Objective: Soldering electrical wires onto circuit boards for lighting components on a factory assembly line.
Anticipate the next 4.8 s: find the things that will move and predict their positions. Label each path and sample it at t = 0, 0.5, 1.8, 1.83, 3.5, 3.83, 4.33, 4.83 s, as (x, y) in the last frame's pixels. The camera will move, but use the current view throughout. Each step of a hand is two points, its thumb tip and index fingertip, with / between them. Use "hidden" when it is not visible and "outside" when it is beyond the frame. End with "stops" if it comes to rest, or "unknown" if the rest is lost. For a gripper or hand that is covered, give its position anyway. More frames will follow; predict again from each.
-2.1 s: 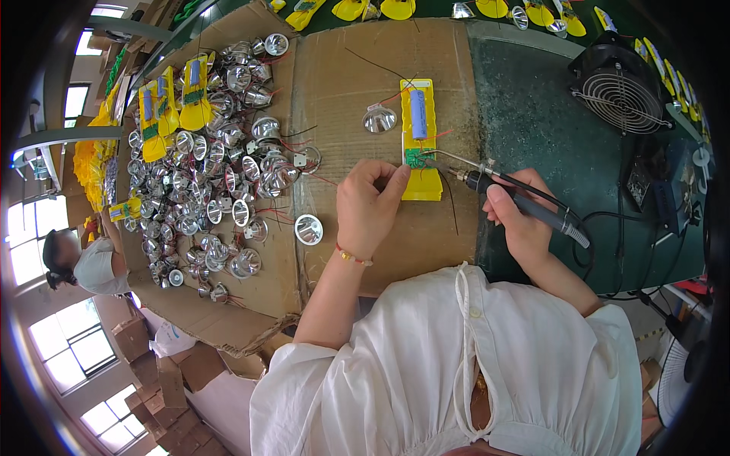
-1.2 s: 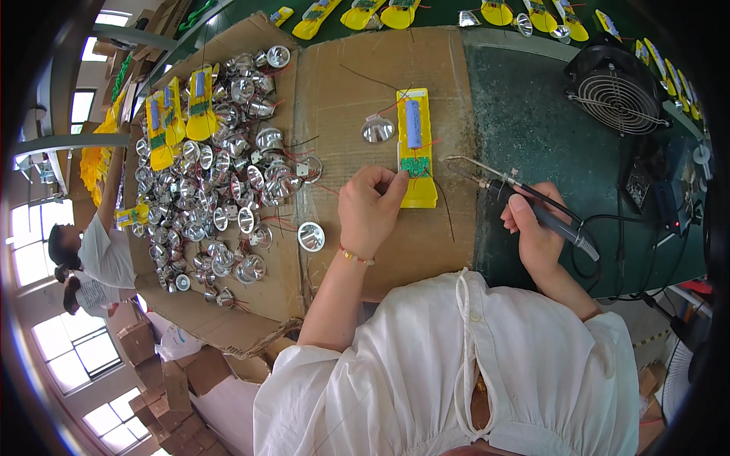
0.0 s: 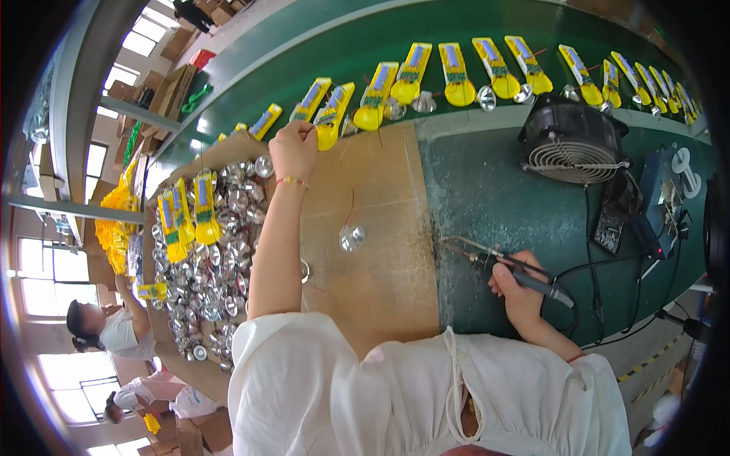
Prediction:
soldering iron with solder feed tube: (516, 275) (516, 270) (482, 301) (482, 300) (490, 305) (495, 301) (514, 284) (516, 278)
yellow housing with battery and board: (333, 114) (405, 252) (405, 252) (405, 252) (405, 252) (405, 252) (400, 255) (378, 113)
yellow housing with battery and board: hidden hidden hidden hidden hidden hidden (332, 112) (343, 89)
silver reflector with wires: (351, 238) (351, 238) hidden hidden hidden hidden (381, 321) (370, 134)
left hand: (313, 129)/(310, 126) (377, 277)/(362, 268) (391, 279)/(389, 283) (391, 279)/(389, 283) (400, 277)/(397, 278) (401, 276)/(397, 279) (390, 281)/(389, 282) (349, 94)/(333, 78)
right hand: (497, 264)/(501, 263) (501, 261)/(505, 260) (458, 293)/(465, 287) (458, 293)/(466, 287) (463, 296)/(472, 291) (476, 295)/(485, 287) (499, 275)/(505, 270) (500, 270)/(506, 268)

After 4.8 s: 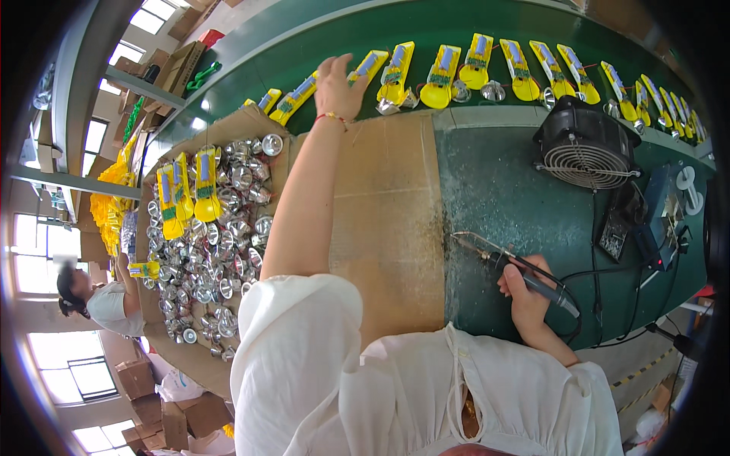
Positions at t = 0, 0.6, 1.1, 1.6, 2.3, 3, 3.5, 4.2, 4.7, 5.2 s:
soldering iron with solder feed tube: (524, 275) (524, 272) (518, 297) (486, 292) (494, 287) (497, 291) (493, 295) (481, 295) (501, 291) (524, 280)
yellow housing with battery and board: (363, 72) (400, 229) (400, 229) (400, 229) (400, 229) (400, 229) (400, 229) (400, 229) (400, 229) (400, 149)
silver reflector with wires: hidden (265, 226) (320, 261) (378, 294) (380, 290) (369, 268) (365, 280) (388, 292) (385, 294) (397, 212)
left hand: (367, 78)/(352, 61) (401, 267)/(372, 237) (293, 213)/(289, 217) (387, 259)/(383, 261) (388, 255)/(382, 260) (346, 255)/(336, 259) (363, 250)/(362, 247) (391, 257)/(386, 258) (391, 256)/(385, 259) (381, 169)/(379, 175)
right hand: (508, 265)/(514, 264) (510, 261)/(513, 259) (503, 285)/(507, 281) (456, 283)/(465, 276) (473, 276)/(477, 269) (474, 284)/(481, 275) (469, 287)/(475, 279) (456, 286)/(465, 278) (480, 282)/(487, 275) (505, 271)/(510, 268)

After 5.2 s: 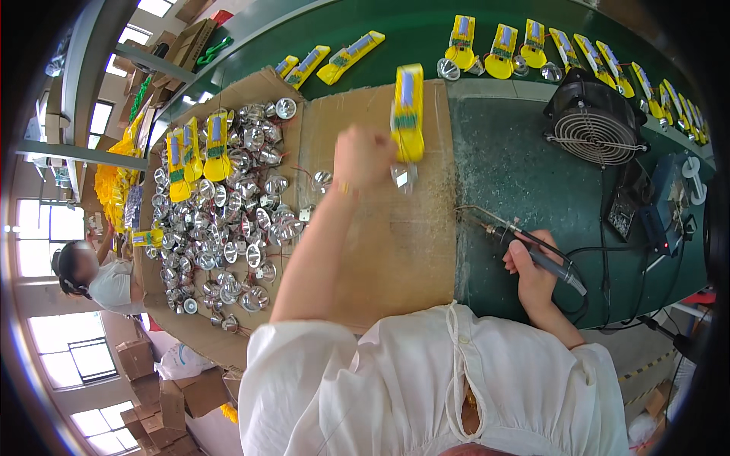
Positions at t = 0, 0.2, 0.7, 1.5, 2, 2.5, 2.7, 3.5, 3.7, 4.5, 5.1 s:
soldering iron with solder feed tube: (532, 251) (523, 249) (527, 245) (517, 264) (488, 260) (490, 255) (486, 251) (496, 249) (518, 253) (522, 244) (533, 247)
yellow housing with battery and board: (407, 113) (413, 60) stops
yellow housing with battery and board: (350, 57) (354, 47) (377, 126) (367, 76) stops
silver reflector with wires: (404, 177) (406, 78) stops
silver reflector with wires: (322, 181) (326, 189) (338, 209) (362, 249) (380, 264) (377, 264) (375, 265) (371, 268) (337, 115) stops
left hand: (388, 138)/(385, 144) (361, 58)/(342, 45) (385, 159)/(367, 117) (366, 207)/(367, 210) (392, 227)/(387, 229) (393, 226)/(387, 230) (392, 225)/(387, 229) (392, 227)/(387, 228) (380, 222)/(379, 223) (209, 171)/(201, 173) (363, 231)/(358, 230)
right hand: (512, 241)/(517, 238) (505, 238)/(510, 235) (512, 235)/(515, 233) (492, 254)/(497, 249) (460, 249)/(468, 244) (463, 243)/(469, 237) (459, 241)/(465, 235) (474, 233)/(476, 229) (492, 238)/(496, 235) (506, 231)/(509, 231) (518, 233)/(518, 229)

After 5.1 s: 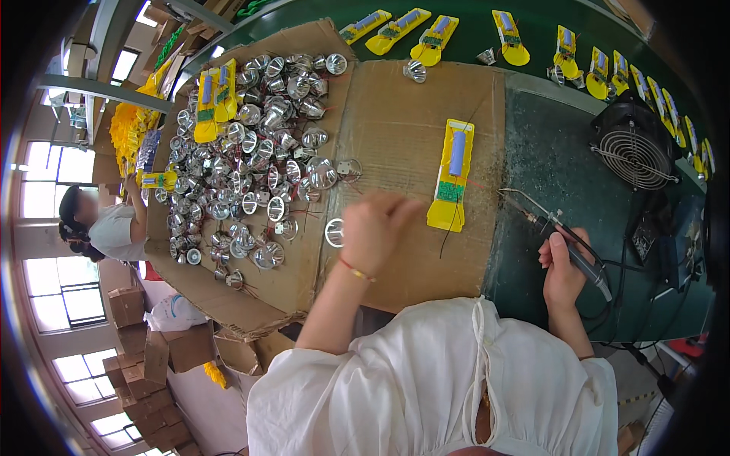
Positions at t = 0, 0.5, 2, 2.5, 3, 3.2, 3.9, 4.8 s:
soldering iron with solder feed tube: (567, 249) (557, 258) (535, 253) (539, 254) (536, 253) (535, 252) (528, 243) (552, 251)
silver reflector with wires: (321, 173) hidden (371, 198) (406, 215) (407, 211) (408, 212) hidden (427, 231)
left hand: (404, 198)/(398, 197) (376, 190)/(374, 185) (433, 204)/(427, 205) (387, 232)/(401, 211) (409, 232)/(413, 225) (407, 239)/(411, 231) (434, 205)/(427, 205) (429, 201)/(423, 200)
right hand: (555, 231)/(556, 228) (542, 241)/(543, 238) (511, 237)/(518, 234) (521, 236)/(524, 233) unknown

